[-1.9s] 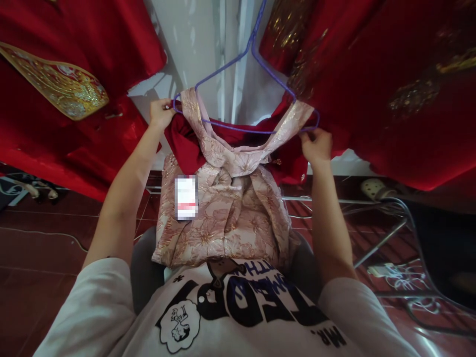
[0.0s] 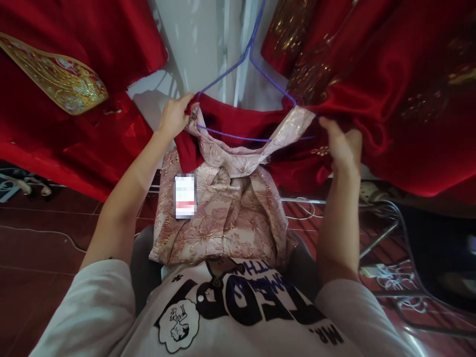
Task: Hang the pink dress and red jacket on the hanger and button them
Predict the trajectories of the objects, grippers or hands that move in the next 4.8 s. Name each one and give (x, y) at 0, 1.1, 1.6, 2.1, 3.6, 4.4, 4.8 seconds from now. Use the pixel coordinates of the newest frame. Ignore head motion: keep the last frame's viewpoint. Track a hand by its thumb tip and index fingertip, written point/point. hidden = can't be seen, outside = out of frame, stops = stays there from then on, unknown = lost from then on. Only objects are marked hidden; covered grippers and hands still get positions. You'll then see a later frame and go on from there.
pink brocade dress: (223, 203) (221, 204) (220, 204) (221, 204) (223, 215) stops
purple wire hanger: (248, 91) (247, 94) (247, 91) (248, 90) (246, 65) stops
left hand: (192, 107)/(198, 104) (193, 108)/(193, 106) (193, 108)/(190, 106) (194, 103)/(191, 104) (232, 137)/(228, 128) (235, 146)/(237, 138) (235, 146)/(238, 141)

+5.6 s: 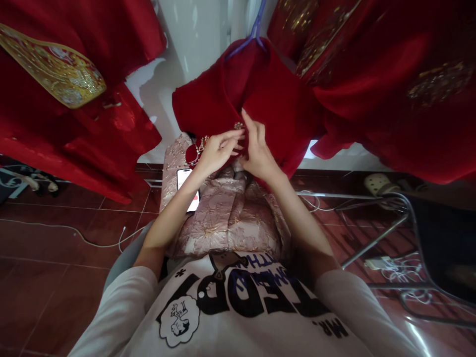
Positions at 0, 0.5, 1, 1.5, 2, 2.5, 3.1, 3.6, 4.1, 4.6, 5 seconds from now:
left hand: (235, 139)/(246, 133) (202, 145)/(202, 143) (209, 150)/(212, 142) (209, 150)/(216, 143) (208, 153)/(213, 142) (211, 150)/(211, 141) (207, 148)/(208, 138) (208, 147)/(210, 139) (206, 147)/(211, 144) (206, 149)/(210, 146) (204, 161)/(209, 157)
right hand: (235, 154)/(240, 111) (267, 148)/(271, 131) (268, 145)/(271, 135) (221, 170)/(222, 156) (217, 159)/(216, 146) (218, 155)/(211, 146) (214, 159)/(209, 148) (216, 158)/(209, 149) (214, 162)/(209, 149) (210, 168)/(207, 149) (233, 161)/(227, 163)

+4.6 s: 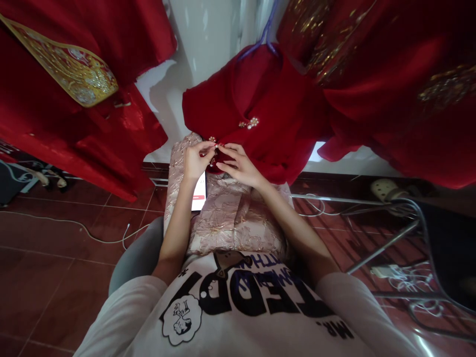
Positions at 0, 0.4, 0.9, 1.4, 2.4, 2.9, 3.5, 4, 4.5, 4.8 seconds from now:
left hand: (212, 148)/(217, 146) (209, 160)/(214, 157) (212, 172)/(217, 165) (214, 168)/(217, 165) (223, 168)/(221, 163) (221, 167)/(222, 165) (207, 157)/(209, 155) (221, 173)/(221, 170) (224, 171)/(222, 170) (225, 169)/(223, 169)
right hand: (216, 167)/(213, 148) (239, 161)/(233, 163) (245, 172)/(244, 165) (245, 172)/(249, 165) (226, 165)/(230, 162) (228, 163)/(227, 163) (242, 147)/(245, 148) (233, 168)/(234, 168) (231, 171)/(230, 168) (231, 170)/(230, 167)

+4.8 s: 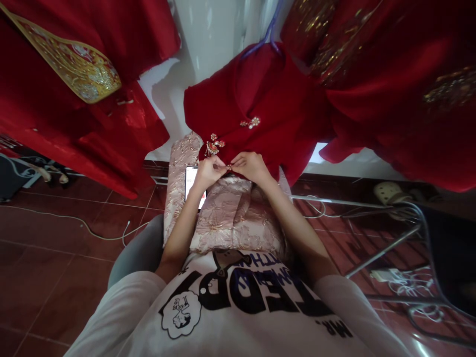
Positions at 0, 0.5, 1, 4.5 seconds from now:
pink brocade dress: (231, 208) (231, 208) (231, 208) (234, 195)
red jacket with pearl buttons: (253, 113) (253, 113) (254, 113) (249, 122)
left hand: (226, 169)/(224, 168) (224, 139)/(222, 149) (219, 141)/(222, 139) (187, 128)/(189, 133)
right hand: (231, 169)/(231, 166) (240, 177)/(243, 168) (244, 178)/(246, 169) unknown

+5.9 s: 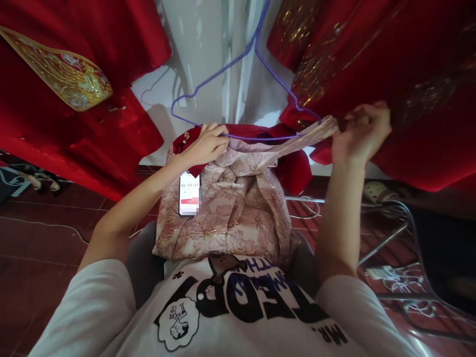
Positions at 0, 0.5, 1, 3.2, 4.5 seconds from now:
red jacket with pearl buttons: (249, 132) (249, 132) (249, 132) (249, 132) (229, 115)
left hand: (222, 145)/(221, 152) (224, 145)/(224, 154) (223, 140)/(231, 144) (186, 114)/(181, 111) (198, 66)/(191, 75)
right hand: (358, 113)/(360, 110) (355, 103)/(370, 93) (296, 109)/(300, 94) (311, 114)/(310, 95) (286, 107)/(282, 117)

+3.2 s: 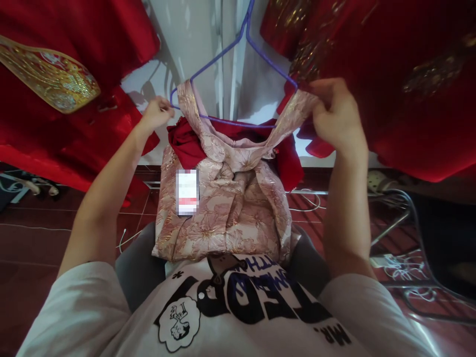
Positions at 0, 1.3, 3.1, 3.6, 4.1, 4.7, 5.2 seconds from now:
red jacket with pearl buttons: (238, 132) (219, 110) (244, 107) (244, 103) (246, 103) (244, 102) (240, 101)
purple wire hanger: (245, 81) (249, 80) (249, 75) (249, 72) (248, 73) (248, 72) (242, 45)
left hand: (178, 111)/(173, 108) (186, 58)/(179, 69) (202, 80)/(190, 97) (208, 93)/(192, 102) (209, 94)/(195, 104) (206, 92)/(192, 101) (201, 86)/(200, 99)
right hand: (308, 104)/(307, 84) (282, 98)/(277, 110) (345, 101)/(333, 86) (323, 111)/(335, 81) (350, 103)/(334, 95) (313, 56)/(324, 71) (291, 93)/(302, 102)

